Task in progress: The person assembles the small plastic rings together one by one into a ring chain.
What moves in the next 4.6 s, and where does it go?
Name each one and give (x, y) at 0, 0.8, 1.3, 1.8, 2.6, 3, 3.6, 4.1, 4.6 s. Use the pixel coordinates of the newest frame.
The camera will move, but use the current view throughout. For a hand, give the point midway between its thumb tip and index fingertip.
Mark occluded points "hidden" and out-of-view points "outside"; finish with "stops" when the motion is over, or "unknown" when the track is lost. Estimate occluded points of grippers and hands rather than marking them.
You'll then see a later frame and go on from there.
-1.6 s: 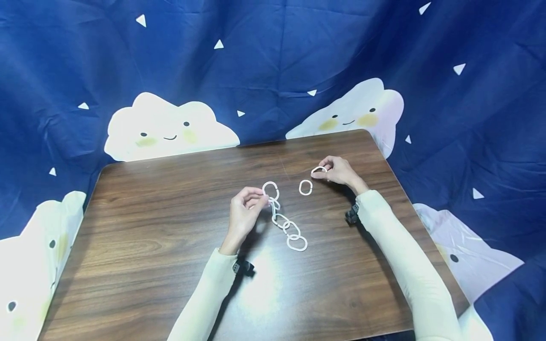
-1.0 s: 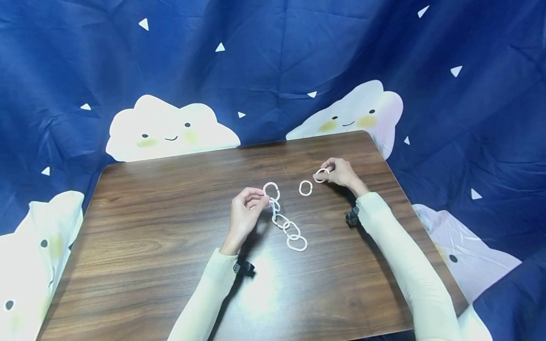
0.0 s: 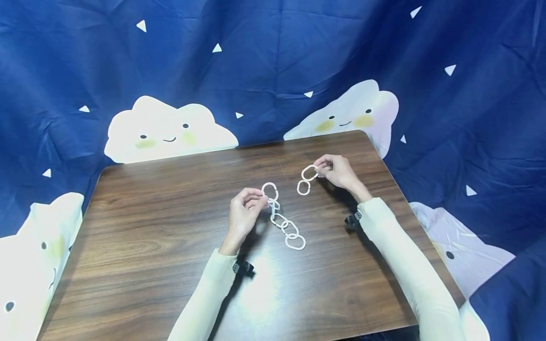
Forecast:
white plastic ring: (310, 173) (288, 178) (285, 179) (280, 182) (275, 188) stops
right hand: (322, 168) (300, 171) (297, 173) (292, 177) (286, 183) (284, 184) (284, 185) (284, 184) (286, 180)

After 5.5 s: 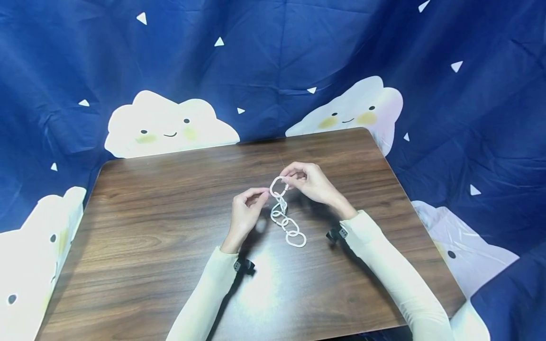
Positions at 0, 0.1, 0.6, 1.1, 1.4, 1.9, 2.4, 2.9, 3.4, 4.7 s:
right hand: (288, 179) (287, 179) (285, 182) (284, 184) (286, 178) (297, 171) (305, 175) (308, 179) (309, 181) (311, 183)

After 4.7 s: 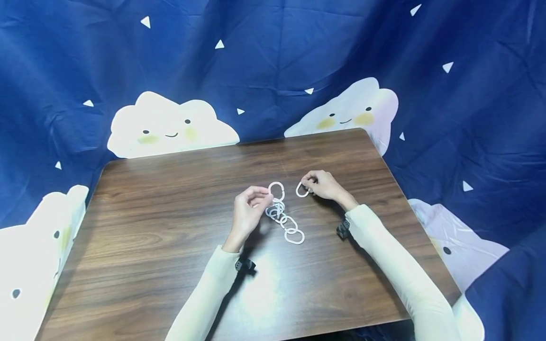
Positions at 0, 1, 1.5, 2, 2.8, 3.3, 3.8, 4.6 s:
white plastic ring: (303, 189) (296, 180) (292, 180) (289, 181) (284, 184) (282, 185) (282, 187) (277, 189)
right hand: (309, 182) (306, 174) (302, 175) (300, 176) (295, 179) (294, 181) (292, 182) (289, 185)

